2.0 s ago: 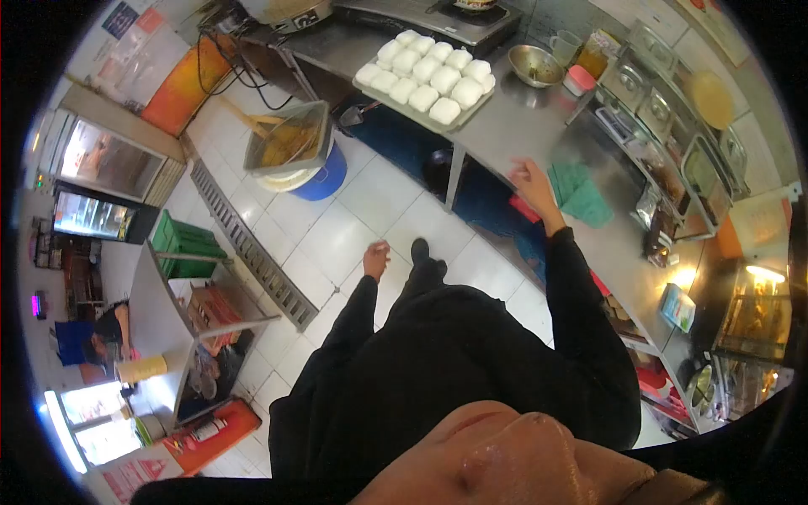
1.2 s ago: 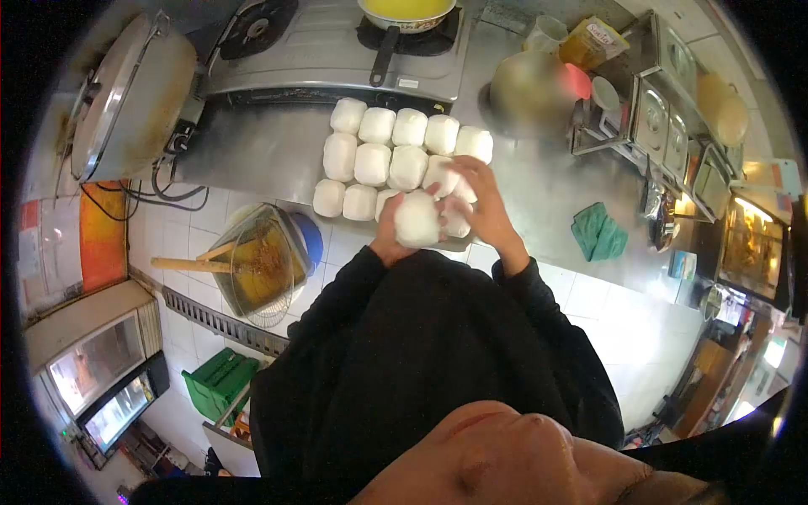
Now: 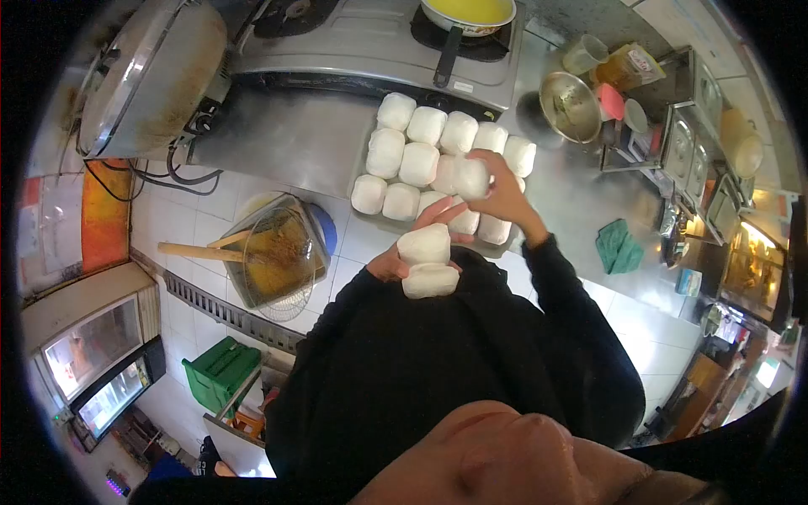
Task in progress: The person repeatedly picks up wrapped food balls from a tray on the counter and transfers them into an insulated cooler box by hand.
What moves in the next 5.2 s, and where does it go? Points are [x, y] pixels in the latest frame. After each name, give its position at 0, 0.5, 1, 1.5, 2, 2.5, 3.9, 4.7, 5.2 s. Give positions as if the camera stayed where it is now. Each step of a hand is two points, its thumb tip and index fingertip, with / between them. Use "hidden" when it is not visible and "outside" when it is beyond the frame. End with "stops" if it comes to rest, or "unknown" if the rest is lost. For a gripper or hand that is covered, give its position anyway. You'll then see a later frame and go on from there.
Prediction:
white wrapped food ball: [429, 280] [411, 291] [394, 282] [379, 283] [409, 295] [549, 414] outside outside hidden
white wrapped food ball: [424, 245] [404, 257] [379, 248] [374, 247] hidden hidden hidden hidden hidden
white wrapped food ball: [470, 177] [457, 268] [438, 258] [451, 252] [480, 271] [568, 426] outside outside outside
white wrapped food ball: [458, 134] [457, 135] [474, 177] [441, 280] [453, 295] [529, 399] outside outside outside
white wrapped food ball: [385, 151] [385, 151] [385, 151] [385, 151] [381, 157] [563, 379] outside [584, 480] [586, 486]
left hand: [403, 276]/[452, 197] [389, 287]/[468, 236] [370, 277]/[436, 228] [373, 268]/[445, 251] [405, 280]/[476, 278] [561, 411]/[561, 422] outside outside outside
right hand: [471, 206]/[470, 159] [441, 186]/[432, 140] [440, 218]/[445, 149] [400, 239]/[373, 214] [389, 179]/[379, 146] [579, 380]/[579, 361] outside [584, 481]/[583, 480] outside

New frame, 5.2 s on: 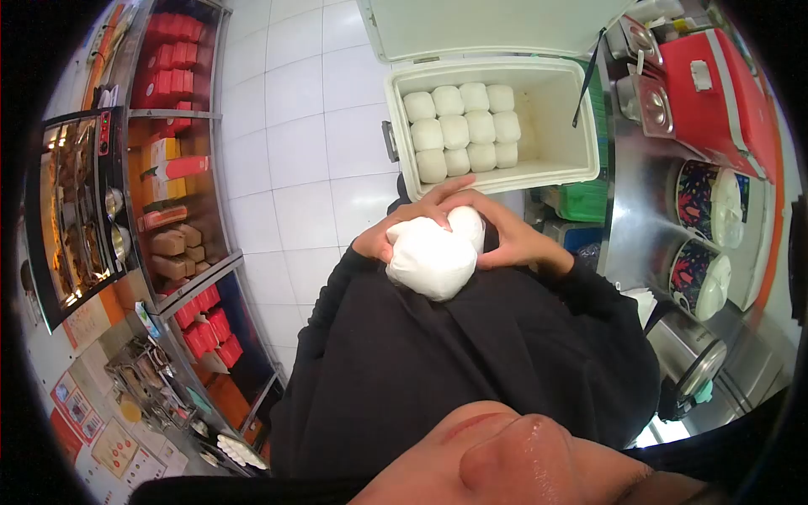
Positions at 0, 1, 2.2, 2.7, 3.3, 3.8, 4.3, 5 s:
white wrapped food ball: hidden hidden [422, 279] [421, 242] [514, 150] stops
white wrapped food ball: hidden hidden [415, 260] [424, 238] [434, 215] [427, 209] [467, 148] [420, 111]
white wrapped food ball: [466, 227] [459, 161] stops
white wrapped food ball: [432, 260] [445, 262] [483, 157] [485, 157] [485, 157] [485, 157] hidden hidden
left hand: [380, 262]/[448, 230] [400, 260]/[460, 232] [394, 303]/[433, 261] [394, 222]/[423, 209] [406, 177]/[420, 171] [393, 173]/[414, 164] [405, 157]/[399, 142] [409, 325]/[398, 330]
right hand: [469, 267]/[445, 209] [461, 158]/[462, 137] [482, 163]/[490, 140] [458, 280]/[436, 222] [511, 159]/[521, 132] [511, 151]/[519, 135] [448, 129]/[444, 119] [425, 105]/[431, 92]

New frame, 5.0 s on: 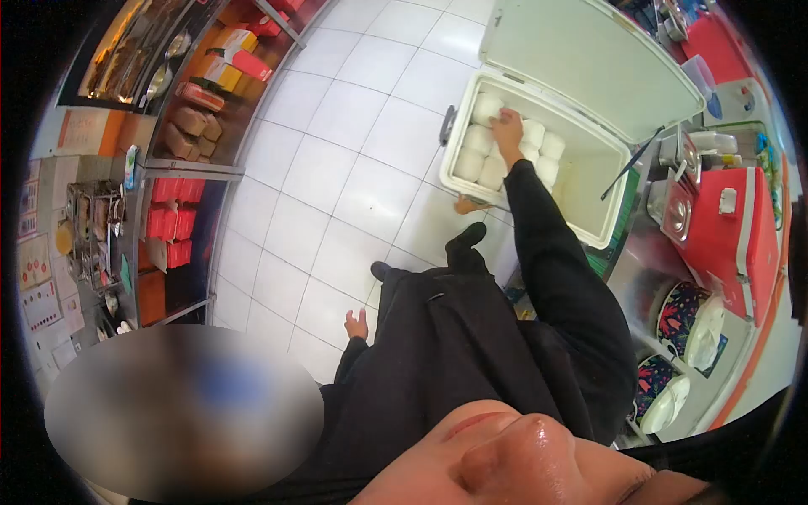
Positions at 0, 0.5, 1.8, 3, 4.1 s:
white wrapped food ball: [490, 110] [458, 123] stops
white wrapped food ball: hidden hidden hidden [129, 374] [123, 397]
white wrapped food ball: hidden hidden [113, 358] [109, 359] [110, 401]
white wrapped food ball: hidden hidden [125, 347] [125, 347] [130, 383]
left hand: [363, 307]/[348, 309] [348, 354]/[344, 352] [220, 375]/[227, 377] [128, 377]/[124, 365] [123, 400]/[117, 385]
right hand: [491, 115]/[501, 109] [222, 269]/[217, 259] [129, 353]/[122, 347] [121, 347]/[115, 342] [114, 386]/[114, 386]

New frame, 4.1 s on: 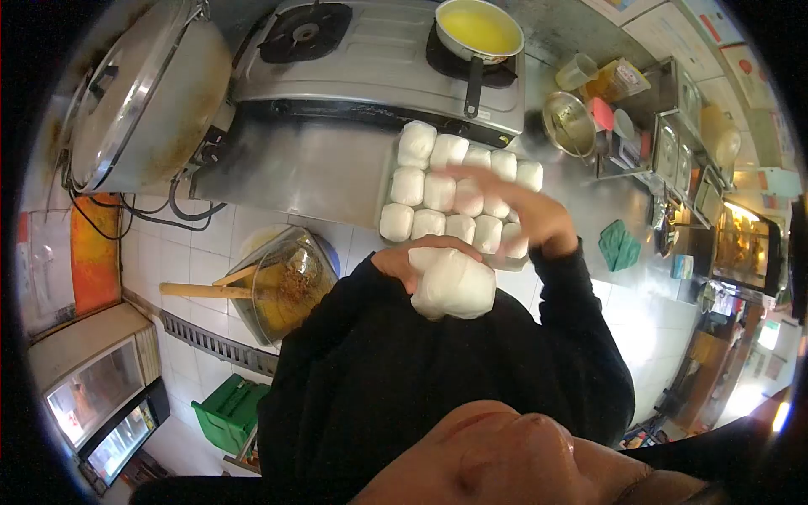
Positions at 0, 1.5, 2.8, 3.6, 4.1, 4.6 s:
white wrapped food ball: [460, 285] [465, 288] [596, 481] [611, 500] [628, 491] [627, 493]
white wrapped food ball: [449, 151] [397, 296] [562, 447] [588, 476] [606, 475] [604, 478]
white wrapped food ball: [417, 140] [420, 140] [615, 463] [594, 496] [616, 469] [617, 467]
left hand: [403, 296]/[482, 258] [432, 288]/[502, 292] [620, 474]/[598, 485] [628, 494]/[611, 502] [641, 485]/[628, 491] [638, 489]/[627, 491]
right hand: [501, 267]/[451, 201] [409, 158]/[425, 128] [619, 469]/[623, 458] [596, 500]/[596, 495] [619, 467]/[617, 471] [618, 466]/[616, 470]

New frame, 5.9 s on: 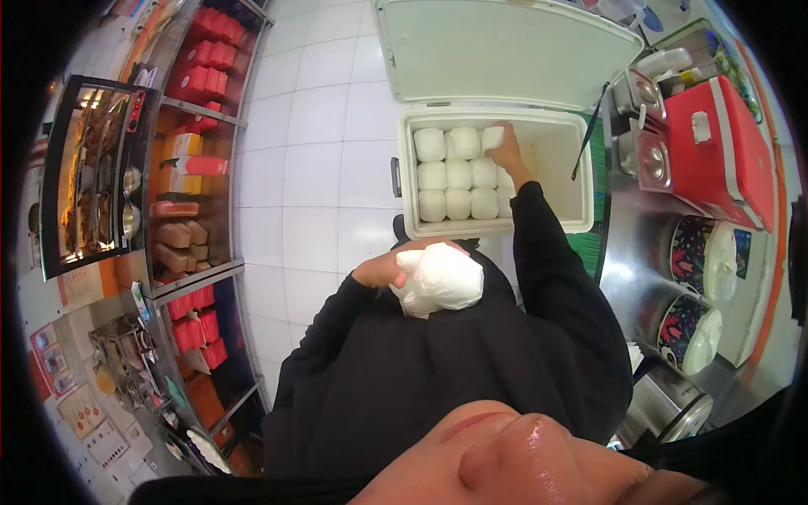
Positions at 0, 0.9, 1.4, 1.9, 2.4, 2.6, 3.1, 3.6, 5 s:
white wrapped food ball: [415, 300] [405, 299] [413, 300] [438, 296] [434, 297] [431, 296] [422, 274] [433, 196] [430, 176]
white wrapped food ball: [409, 260] [395, 257] [405, 259] [430, 266] [427, 267] [419, 268] [416, 246] [394, 209] [459, 173]
white wrapped food ball: [449, 276] [438, 274] [443, 272] [512, 178] [509, 138] [506, 142] stops
left hand: [394, 285]/[463, 251] [387, 288]/[450, 247] [408, 295]/[456, 246] [414, 303]/[473, 243] [402, 313]/[464, 243] [399, 322]/[459, 247] [393, 279]/[434, 230] [408, 197]/[403, 184] [369, 266]/[371, 258]
right hand: [485, 152]/[495, 125] [485, 147]/[496, 134] [476, 200]/[461, 172] [528, 179]/[500, 155] [498, 141]/[521, 127] [505, 143]/[520, 128] [521, 136]/[530, 133] [427, 198]/[431, 176] [456, 177]/[468, 161]

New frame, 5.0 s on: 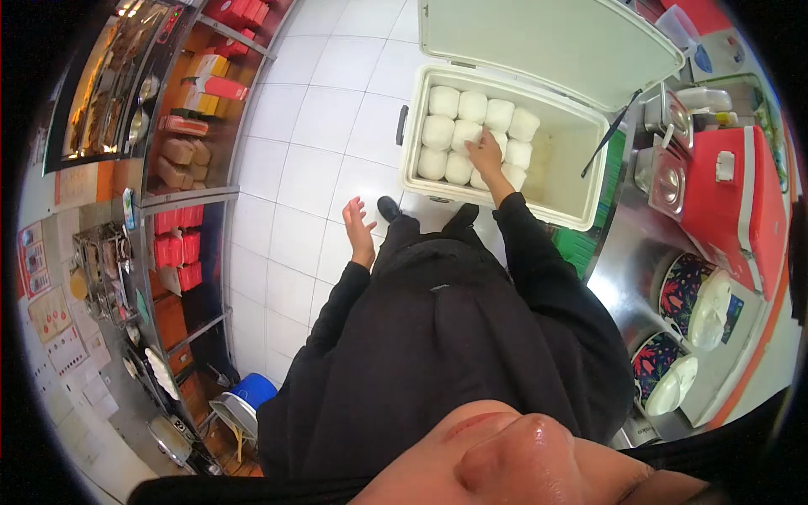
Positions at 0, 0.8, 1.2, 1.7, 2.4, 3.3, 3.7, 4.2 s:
white wrapped food ball: [467, 136] [305, 246] hidden hidden hidden hidden hidden hidden
white wrapped food ball: hidden hidden hidden [146, 387] [156, 378] [149, 424] [150, 431] [150, 433]
white wrapped food ball: hidden hidden hidden [165, 374] [165, 374] [160, 408] [162, 417] [162, 418]
white wrapped food ball: hidden hidden hidden [168, 381] [168, 381] [168, 381] [168, 381] [160, 417]
left hand: [351, 203]/[357, 198] [322, 339]/[324, 342] [235, 331]/[235, 329] [257, 365]/[264, 367] [177, 390]/[178, 388] [157, 416]/[155, 402] [160, 427]/[156, 411] [161, 428]/[154, 410]
right hand: [464, 141]/[480, 130] [212, 327]/[203, 326] [180, 267]/[177, 266] [150, 349]/[149, 347] [165, 371]/[158, 366] [158, 413]/[155, 413] [169, 387]/[163, 382] [158, 420]/[155, 421]

